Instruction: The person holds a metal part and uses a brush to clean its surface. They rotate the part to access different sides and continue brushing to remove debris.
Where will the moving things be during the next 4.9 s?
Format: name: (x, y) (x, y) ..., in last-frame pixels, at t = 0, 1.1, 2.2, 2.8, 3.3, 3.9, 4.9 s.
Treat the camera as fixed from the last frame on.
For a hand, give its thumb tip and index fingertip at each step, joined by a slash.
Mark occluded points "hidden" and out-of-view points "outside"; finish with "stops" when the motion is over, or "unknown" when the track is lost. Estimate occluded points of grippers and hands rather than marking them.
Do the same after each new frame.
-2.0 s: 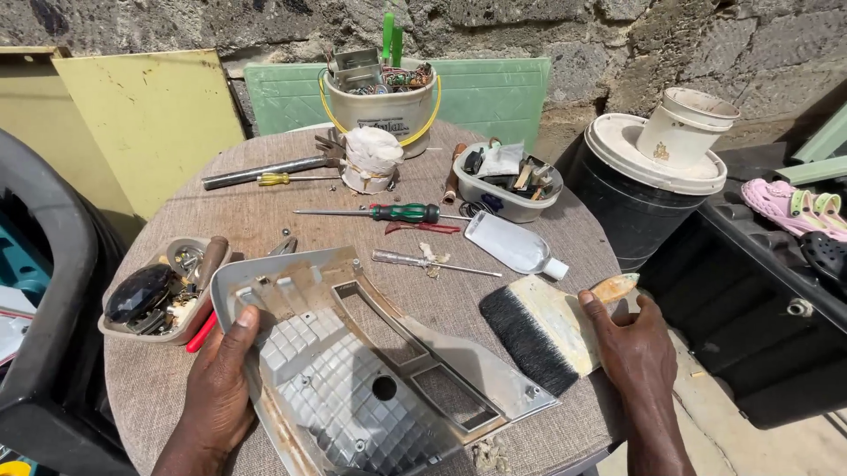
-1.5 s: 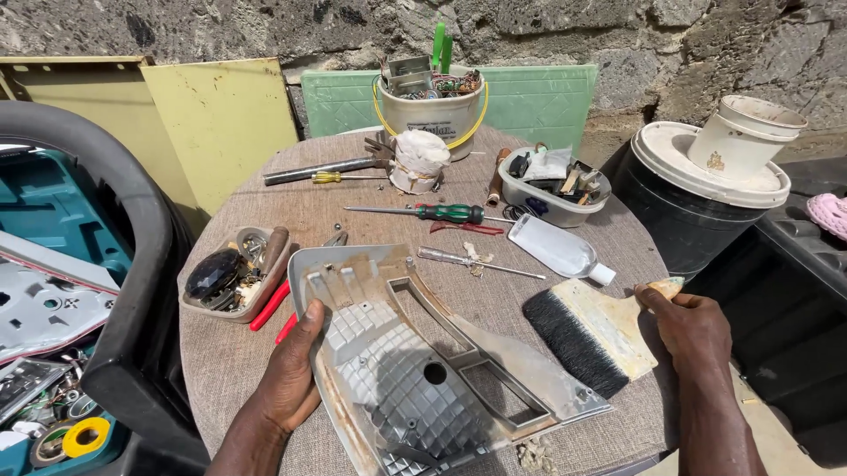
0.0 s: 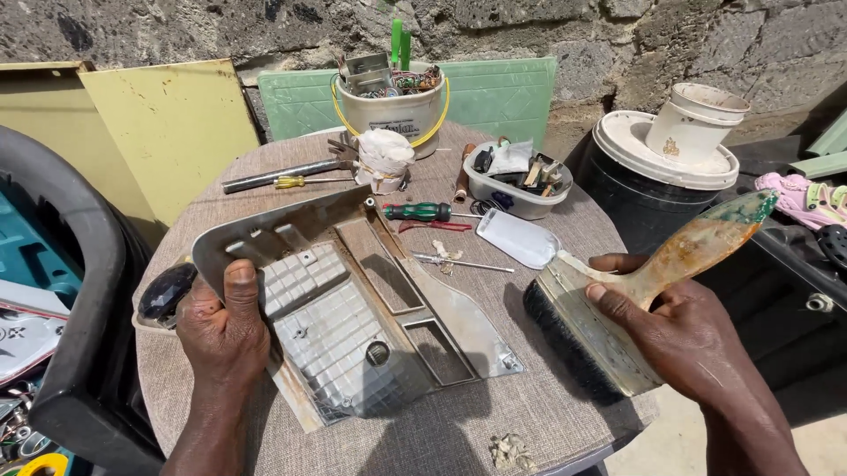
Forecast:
silver metal reflector housing: (347, 315) (378, 330) (364, 334) (368, 326) (375, 322) (371, 320) (389, 278)
wide paintbrush with black bristles: (619, 307) (510, 296) (430, 288) (466, 330) (470, 320) (479, 310) (527, 305)
left hand: (241, 266)/(246, 251) (286, 255)/(282, 234) (294, 263)/(296, 249) (288, 263)/(279, 238) (294, 264)/(285, 241) (289, 268)/(279, 250) (307, 215)/(298, 232)
right hand: (593, 290)/(587, 277) (489, 296)/(483, 277) (396, 285)/(404, 250) (442, 337)/(437, 323) (452, 332)/(453, 324) (453, 313)/(450, 300) (507, 313)/(502, 289)

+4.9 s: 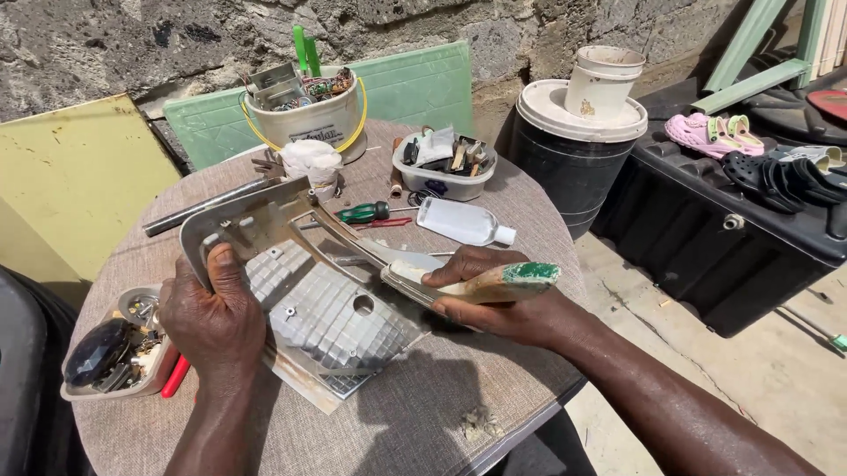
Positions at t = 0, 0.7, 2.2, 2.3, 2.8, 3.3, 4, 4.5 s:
wide paintbrush with black bristles: (457, 286) (507, 305) (434, 235) (444, 244) (491, 255) (449, 269) (423, 282) (440, 266)
left hand: (221, 244)/(218, 262) (225, 236)/(224, 251) (227, 258)/(230, 251) (233, 259)/(230, 255) (230, 236)/(224, 240) (231, 241)/(228, 241) (227, 256)/(229, 251) (227, 265)/(227, 257)
right hand: (436, 298)/(429, 275) (506, 329)/(499, 304) (410, 239)/(412, 219) (423, 261)/(416, 241) (468, 270)/(456, 264) (440, 283)/(433, 275) (419, 291)/(421, 286) (404, 276)/(411, 264)

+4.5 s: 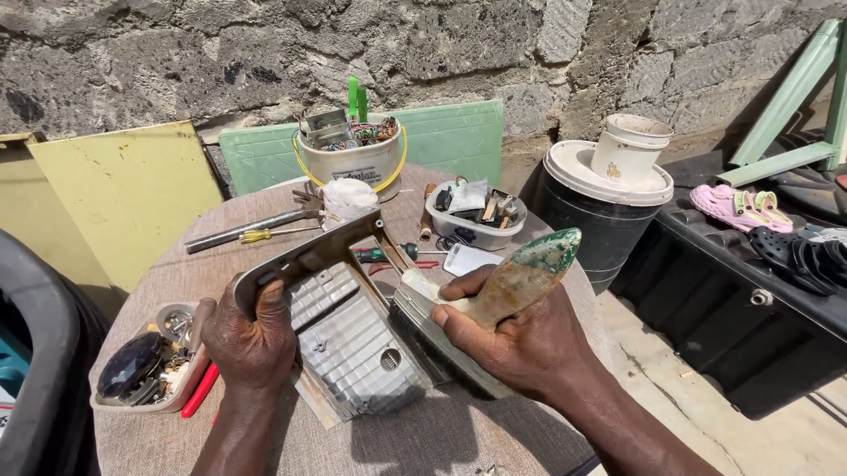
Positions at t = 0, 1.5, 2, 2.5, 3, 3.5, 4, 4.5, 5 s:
silver metal reflector housing: (355, 324) (359, 344) (361, 348) (357, 342) (353, 335) (373, 335) (369, 343) (362, 367) (366, 359)
wide paintbrush with black bristles: (476, 307) (409, 301) (405, 293) (411, 302) (409, 304) (440, 251) (424, 268) (441, 302) (427, 293)
left hand: (274, 284)/(273, 277) (287, 269)/(292, 278) (293, 271)/(300, 290) (283, 267)/(292, 289) (281, 261)/(289, 281) (293, 261)/(295, 262) (291, 266)/(294, 277) (279, 274)/(280, 305) (285, 278)/(287, 307)
right hand: (442, 313)/(449, 302) (383, 305)/(380, 281) (394, 299)/(397, 277) (387, 315)/(394, 301) (387, 330)/(396, 319) (407, 254)/(416, 228) (414, 276)/(412, 259) (426, 301)/(423, 287) (417, 298)/(415, 279)

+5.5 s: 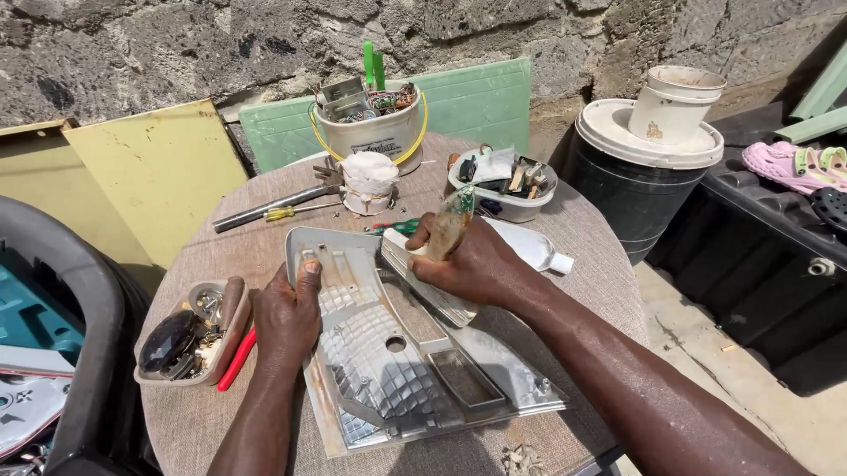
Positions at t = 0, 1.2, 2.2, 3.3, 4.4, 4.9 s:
silver metal reflector housing: (390, 337) (382, 331) (380, 332) (371, 327) (367, 326) (362, 314)
wide paintbrush with black bristles: (430, 262) (442, 261) (439, 235) (403, 259) (390, 259) (441, 292)
left hand: (306, 261)/(310, 288) (301, 260)/(301, 267) (299, 258)/(300, 268) (294, 257)/(294, 266) (291, 254)/(297, 277) (278, 248)/(282, 274)
right hand: (411, 262)/(417, 246) (429, 264)/(424, 250) (423, 229)/(425, 225) (387, 264)/(390, 261) (369, 273)/(398, 281) (414, 305)/(429, 300)

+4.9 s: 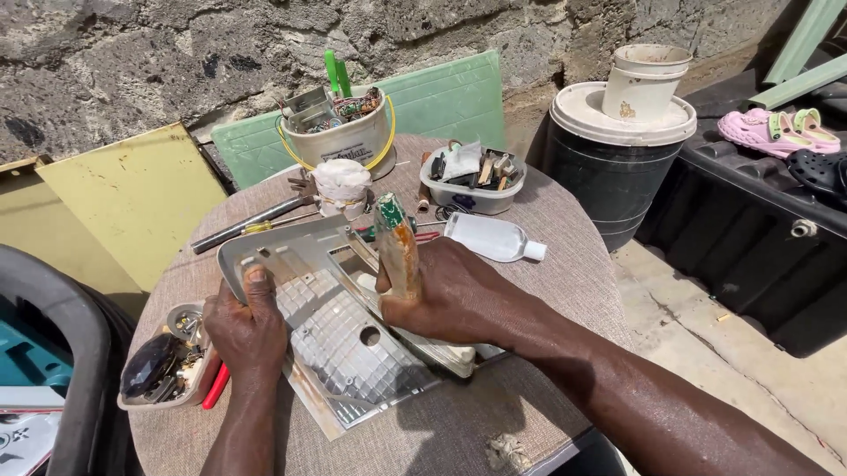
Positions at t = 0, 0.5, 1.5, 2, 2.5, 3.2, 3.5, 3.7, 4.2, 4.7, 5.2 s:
silver metal reflector housing: (341, 321) (346, 310) (501, 276) (560, 271) (543, 275) (551, 278) (614, 301) (611, 296) (590, 286) (562, 290) (521, 302)
wide paintbrush with black bristles: (404, 294) (466, 300) (713, 389) (731, 379) (735, 393) (745, 392) (790, 439) (782, 429) (805, 439) (782, 435) (736, 397)
left hand: (250, 265)/(258, 289) (242, 264)/(240, 258) (433, 186)/(416, 206) (517, 182)/(491, 195) (485, 190)/(466, 209) (489, 211)/(468, 216) (548, 264)/(529, 243) (541, 280)/(524, 243) (524, 234)/(518, 222) (499, 217)/(487, 210) (457, 243)/(453, 229)
right hand: (376, 309)/(393, 302) (452, 319)/(445, 299) (690, 402)/(681, 376) (700, 380)/(704, 368) (721, 387)/(728, 373) (728, 381)/(728, 369) (753, 423)/(757, 407) (758, 425)/(745, 408) (753, 418)/(769, 402) (750, 411)/(750, 404) (756, 373)/(771, 371)

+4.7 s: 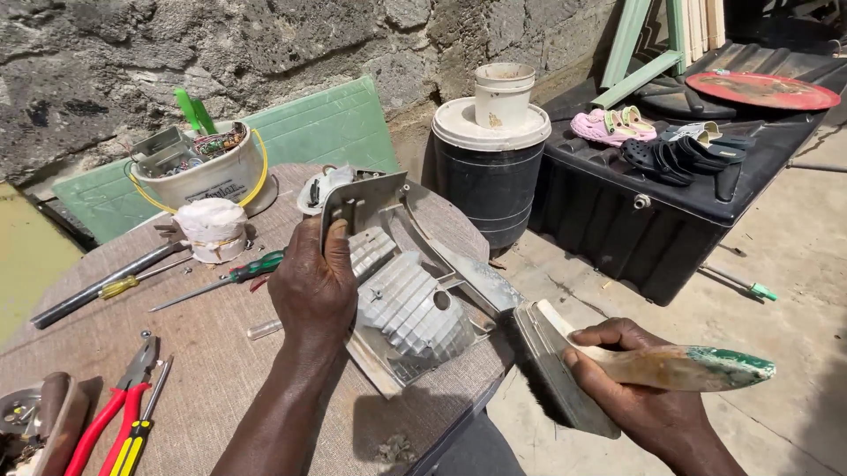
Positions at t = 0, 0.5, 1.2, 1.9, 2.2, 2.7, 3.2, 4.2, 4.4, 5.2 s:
silver metal reflector housing: (410, 284) (384, 302) (375, 345) (372, 317) (399, 321) (406, 328) (348, 301) (177, 246) (175, 250) (118, 275)
wide paintbrush with black bristles: (596, 366) (559, 344) (353, 304) (533, 322) (575, 320) (617, 324) (598, 319) (489, 342) (436, 369) (533, 360)
left hand: (338, 227)/(330, 223) (310, 259)/(310, 246) (278, 255)/(311, 265) (281, 216)/(277, 209) (425, 259)/(450, 240) (428, 288)/(431, 272) (346, 251)/(349, 209) (121, 230)/(82, 216) (125, 244)/(80, 235) (69, 283)/(16, 284)
right hand: (571, 353)/(574, 348) (567, 321)/(578, 316) (329, 306)/(339, 282) (567, 289)/(564, 292) (616, 296)/(610, 305) (658, 304)/(654, 317) (632, 294)/(621, 304) (504, 280)/(488, 294) (437, 301)/(428, 316) (549, 396)/(533, 356)

